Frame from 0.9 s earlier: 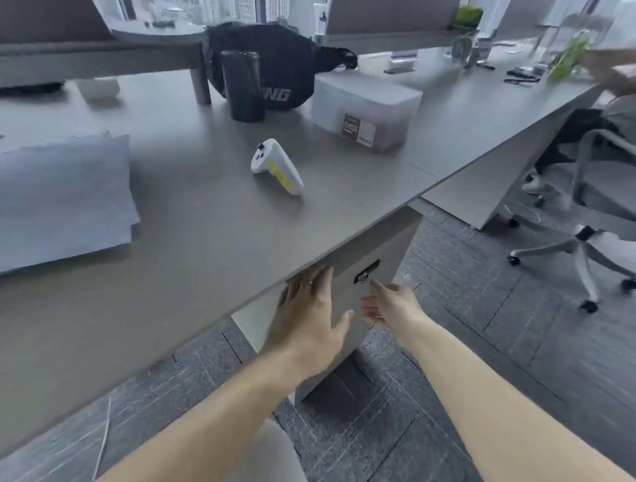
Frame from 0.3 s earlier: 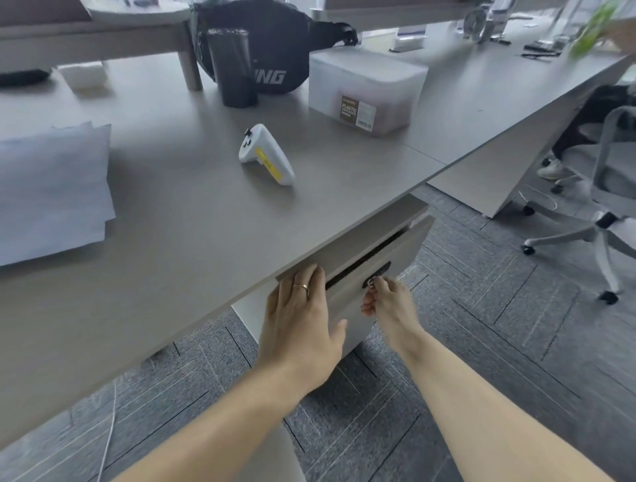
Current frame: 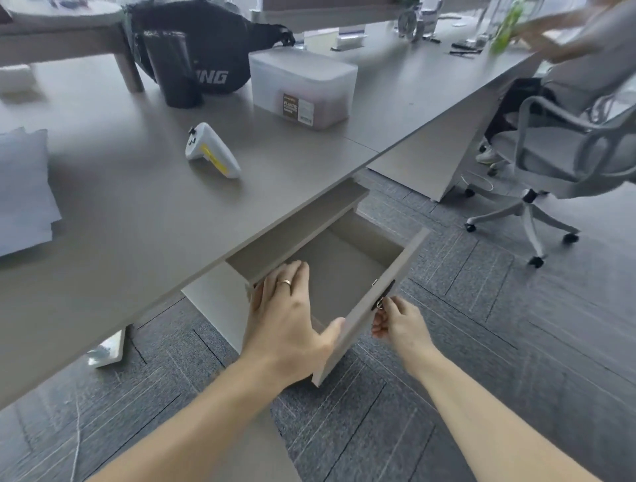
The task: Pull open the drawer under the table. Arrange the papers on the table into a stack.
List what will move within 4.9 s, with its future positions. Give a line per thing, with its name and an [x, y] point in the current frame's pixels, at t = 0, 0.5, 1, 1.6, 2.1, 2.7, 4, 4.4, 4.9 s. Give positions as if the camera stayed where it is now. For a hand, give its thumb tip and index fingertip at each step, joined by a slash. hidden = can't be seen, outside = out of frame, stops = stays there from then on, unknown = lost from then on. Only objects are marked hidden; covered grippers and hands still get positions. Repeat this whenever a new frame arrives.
grey cabinet drawer: [356, 281] [387, 316] [284, 328] stops
stack of white papers: [25, 191] [25, 191] [25, 191] outside outside outside hidden hidden hidden
left hand: [344, 313]/[303, 256] [389, 337]/[352, 265] outside outside outside outside unknown
right hand: [387, 301]/[378, 315] [453, 338]/[443, 350] [142, 169]/[155, 158] outside outside outside unknown

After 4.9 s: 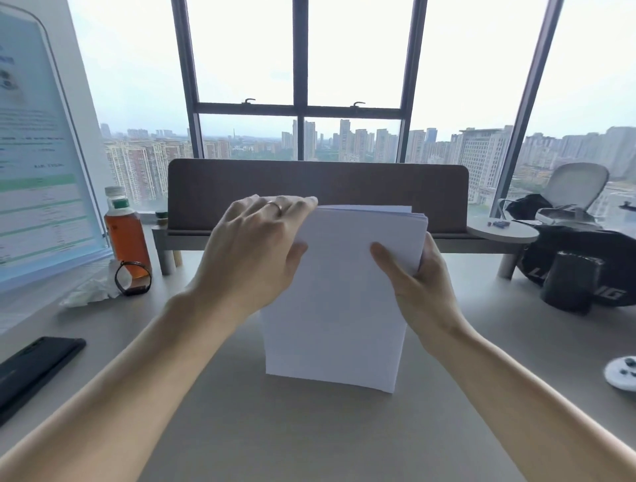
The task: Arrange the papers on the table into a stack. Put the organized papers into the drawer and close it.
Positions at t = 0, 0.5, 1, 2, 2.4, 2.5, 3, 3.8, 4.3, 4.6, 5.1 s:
stack of white papers: [340, 298] [337, 282] [327, 285] [350, 223] [627, 261] outside hidden outside outside outside outside
left hand: [303, 243]/[310, 201] [282, 253]/[293, 236] [265, 287]/[276, 269] [289, 291]/[302, 261] [462, 283]/[495, 270] [565, 291]/[620, 298] outside outside outside outside outside
right hand: [374, 247]/[385, 237] [385, 244]/[388, 235] [376, 279]/[379, 267] [416, 286]/[409, 279] outside outside unknown

